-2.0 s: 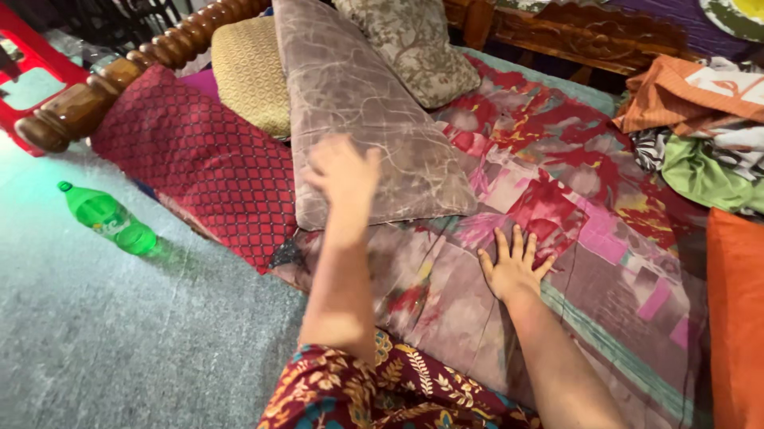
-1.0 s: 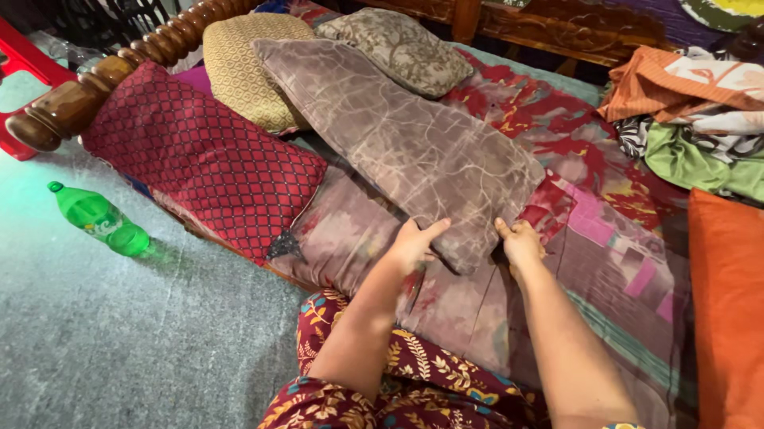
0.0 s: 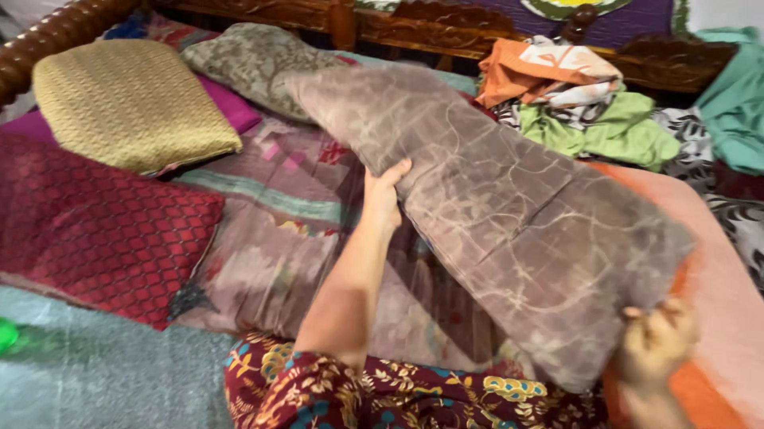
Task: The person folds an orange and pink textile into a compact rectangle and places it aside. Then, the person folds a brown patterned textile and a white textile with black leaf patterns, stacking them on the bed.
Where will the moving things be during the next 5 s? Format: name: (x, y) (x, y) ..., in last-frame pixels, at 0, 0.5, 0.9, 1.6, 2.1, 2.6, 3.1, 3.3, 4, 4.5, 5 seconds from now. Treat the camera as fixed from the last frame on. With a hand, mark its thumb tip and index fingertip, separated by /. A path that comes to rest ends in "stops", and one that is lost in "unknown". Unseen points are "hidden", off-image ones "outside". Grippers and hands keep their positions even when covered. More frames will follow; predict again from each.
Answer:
brown patterned pillow: (501, 209) (411, 182) (401, 166) stops
white pillowcase with black leaves: (507, 114) (507, 114) (507, 114) (507, 114) (507, 114) (482, 147) (459, 170) (390, 131) (389, 146) (388, 167) (400, 162)
light green cloth: (603, 131) (603, 131) (603, 131) (603, 131) (603, 131) (603, 131) (603, 131) (603, 131) (603, 131) (553, 143) (585, 84)
left hand: (405, 165)/(387, 141) (372, 160)/(336, 131) (450, 194)/(435, 165) (442, 201)/(433, 174) (438, 206)/(431, 179) (438, 203)/(432, 173) (414, 167)/(418, 161) (321, 128)/(324, 123) (441, 195)/(429, 149) (424, 200)/(412, 200) (414, 197)/(403, 196)
right hand: (625, 314)/(624, 320) (472, 253)/(480, 241) (453, 222)/(469, 195) (484, 149)/(505, 140) (485, 138)/(503, 130) (451, 222)/(455, 190) (439, 287)/(447, 243) (441, 281)/(455, 241) (439, 278)/(451, 243) (493, 171)/(517, 140) (559, 111)/(616, 70)

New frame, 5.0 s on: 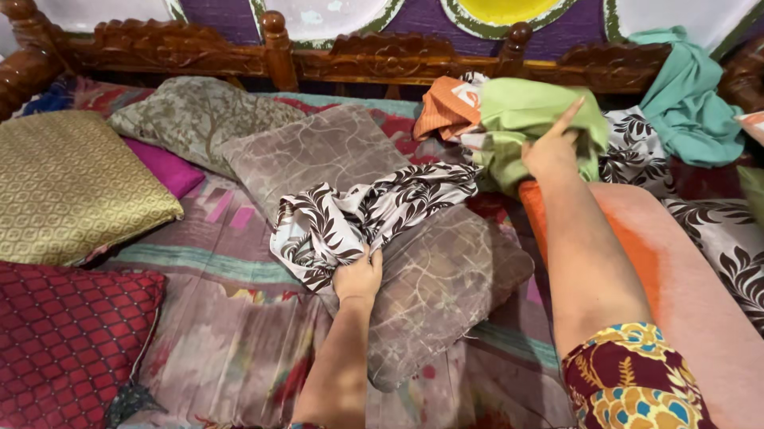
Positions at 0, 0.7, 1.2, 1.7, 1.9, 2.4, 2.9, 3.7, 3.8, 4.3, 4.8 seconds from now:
brown patterned pillow: (394, 244) (394, 244) (394, 244) (394, 244) (394, 244) (394, 244) (394, 244) (394, 244) (394, 244) (411, 243) (569, 332)
white pillowcase with black leaves: (358, 214) (367, 232) (365, 251) (413, 262) (458, 254) (446, 307) (408, 278) (262, 187) (262, 187) (255, 175) (274, 185)
light green cloth: (537, 125) (542, 161) stops
left hand: (378, 250)/(368, 249) (361, 274)/(357, 268) (279, 271)/(250, 246) (394, 246)/(393, 214) (314, 230)/(314, 209) (343, 242)/(332, 213) (302, 178)/(297, 180) (354, 283)/(351, 259) (330, 278)/(331, 264) (286, 259)/(282, 235) (325, 261)/(317, 231)
right hand: (516, 146)/(567, 102) (480, 246)/(523, 225) (503, 235)/(515, 204) (617, 186)/(605, 170) outside (576, 183)/(570, 164) (482, 248)/(489, 213) (394, 273)/(412, 231) (403, 308)/(414, 253) (479, 267)/(465, 258) (677, 298)/(658, 270)

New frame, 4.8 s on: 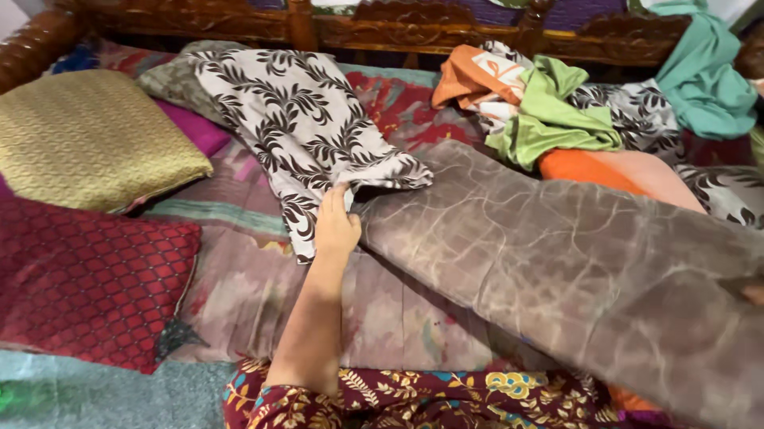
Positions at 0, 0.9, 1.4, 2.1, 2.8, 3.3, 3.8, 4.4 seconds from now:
brown patterned pillow: (573, 274) (524, 230) (518, 279) (523, 307) (491, 309) (491, 288) (508, 297) (529, 286)
white pillowcase with black leaves: (308, 137) (309, 130) (318, 128) (325, 140) (321, 149) (311, 151) (314, 151) (308, 141)
left hand: (349, 213)/(343, 184) (349, 223)/(341, 203) (343, 186)/(347, 172) (357, 223)/(386, 204) (319, 268)/(315, 266) (323, 253)/(318, 262) (343, 268)/(334, 274) (378, 170)/(378, 150)
right hand: (671, 231)/(655, 210) (461, 165)/(484, 167) (462, 211)/(460, 203) (445, 191)/(459, 188) (416, 226)/(433, 200) (374, 295)/(352, 279) (431, 208)/(452, 185) (444, 190)/(467, 169)

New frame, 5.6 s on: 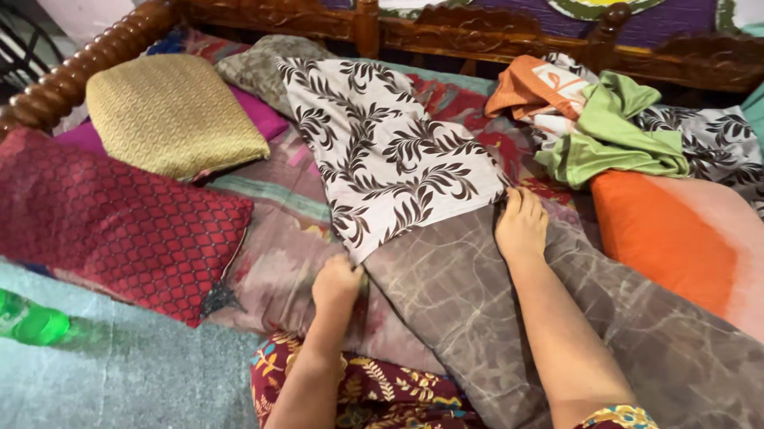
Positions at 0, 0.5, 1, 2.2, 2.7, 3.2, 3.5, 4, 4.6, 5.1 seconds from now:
brown patterned pillow: (543, 316) (539, 306) (550, 311) (594, 259) (588, 265) (588, 268) (592, 266) (570, 266) (554, 274) (561, 290)
white pillowcase with black leaves: (388, 155) (394, 146) (384, 149) (421, 140) (414, 141) (421, 140) (420, 137) (402, 159) (409, 161) (403, 146)
left hand: (359, 263)/(347, 262) (368, 260)/(359, 260) (400, 269)/(389, 264) (432, 295)/(424, 302) (426, 221)/(408, 213) (423, 213)/(413, 197) (419, 208)/(415, 201) (428, 237)/(417, 221) (417, 244)/(408, 219) (524, 132)/(530, 111)
right hand: (504, 209)/(512, 189) (425, 303)/(422, 259) (415, 266)/(422, 229) (459, 270)/(493, 247) (457, 255)/(463, 226) (463, 251)/(467, 231) (461, 250)/(466, 231) (430, 252)/(440, 242) (526, 198)/(557, 192) (502, 227)/(533, 211)

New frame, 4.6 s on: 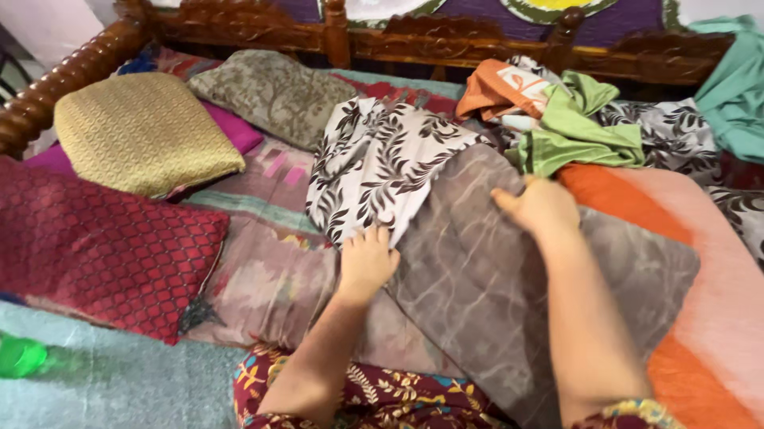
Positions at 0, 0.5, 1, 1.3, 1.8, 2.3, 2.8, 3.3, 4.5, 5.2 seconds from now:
brown patterned pillow: (525, 268) (529, 283) (537, 290) (520, 285) (512, 279) (521, 266) (514, 203) (446, 279) (442, 264) (426, 271)
white pillowcase with black leaves: (382, 167) (373, 152) (393, 166) (395, 183) (401, 180) (395, 175) (394, 47) (406, 145) (424, 146) (432, 158)
left hand: (394, 248)/(384, 223) (484, 134)/(488, 114) (520, 188)/(514, 186) (475, 228)/(472, 209) (383, 275)/(370, 272) (392, 261)/(383, 252) (382, 221)/(364, 199) (373, 256)/(362, 249) (462, 187)/(460, 182) (502, 222)/(505, 218)
right hand: (494, 197)/(523, 189) (471, 225)/(499, 209) (482, 223)/(500, 210) (502, 205)/(526, 207) (493, 210)/(504, 194) (465, 281)/(466, 269) (554, 163)/(551, 157) (511, 217)/(517, 212) (492, 220)/(511, 223) (483, 235)/(495, 237)

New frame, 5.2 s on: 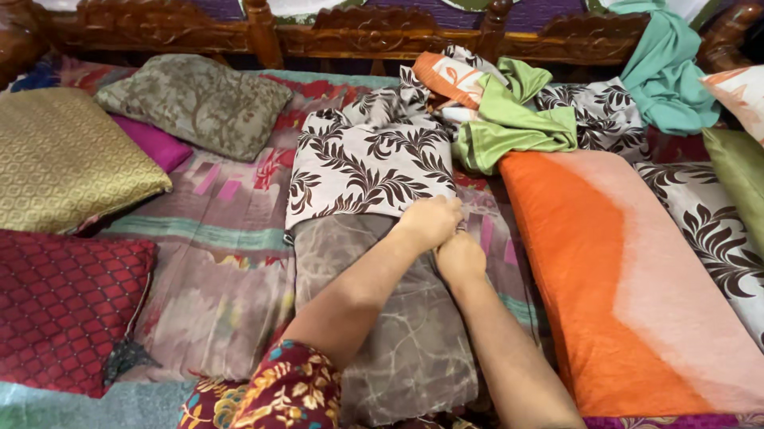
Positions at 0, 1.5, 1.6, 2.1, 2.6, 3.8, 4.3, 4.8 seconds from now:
brown patterned pillow: (382, 280) (410, 285) (409, 286) (410, 286) (386, 285) (393, 290) (421, 203) (400, 254)
white pillowcase with black leaves: (372, 164) (381, 182) (380, 183) (371, 176) (362, 168) (372, 180) (382, 65) (371, 143)
left hand: (451, 223)/(454, 218) (326, 279)/(320, 281) (329, 280)/(321, 280) (379, 251)/(370, 225) (430, 199)/(438, 183) (308, 264)/(321, 259) (391, 198)/(414, 154) (424, 273)/(425, 243)
right hand: (435, 237)/(448, 237) (346, 268)/(352, 256) (356, 275)/(369, 258) (457, 248)/(481, 247) (431, 251)/(445, 221) (431, 261)/(460, 224) (426, 251)/(442, 226) (523, 287)/(525, 264)

